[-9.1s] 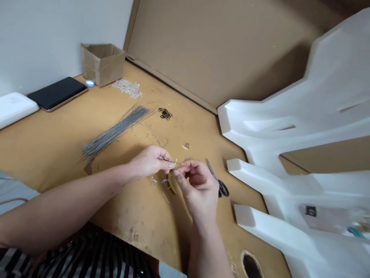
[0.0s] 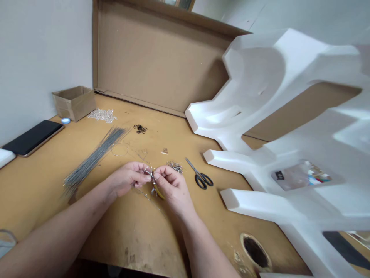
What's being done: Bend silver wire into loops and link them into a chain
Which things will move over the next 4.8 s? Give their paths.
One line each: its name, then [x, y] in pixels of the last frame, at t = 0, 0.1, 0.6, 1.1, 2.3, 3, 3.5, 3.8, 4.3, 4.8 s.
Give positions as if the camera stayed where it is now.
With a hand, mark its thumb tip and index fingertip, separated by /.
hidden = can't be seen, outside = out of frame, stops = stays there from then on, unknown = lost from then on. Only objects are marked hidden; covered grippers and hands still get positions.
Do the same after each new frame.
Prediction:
silver wire chain: [153, 181] [152, 181] [153, 180] [150, 178] [150, 174] [150, 174] [149, 173] [150, 173] [150, 174] [152, 176]
left hand: [154, 179]/[149, 175] [154, 179]/[149, 176] [154, 178]/[149, 174] [154, 176]/[149, 172] [155, 170]/[152, 169] [153, 170]/[152, 165] [153, 170]/[152, 164] [153, 168]/[151, 163] [154, 169]/[152, 164] [155, 172]/[154, 169]
right hand: [153, 172]/[155, 177] [153, 172]/[155, 178] [157, 169]/[158, 174] [154, 173]/[157, 181] [158, 172]/[155, 176] [159, 173]/[154, 176] [159, 174]/[154, 176] [159, 175]/[154, 177] [165, 170]/[163, 172] [160, 170]/[159, 177]

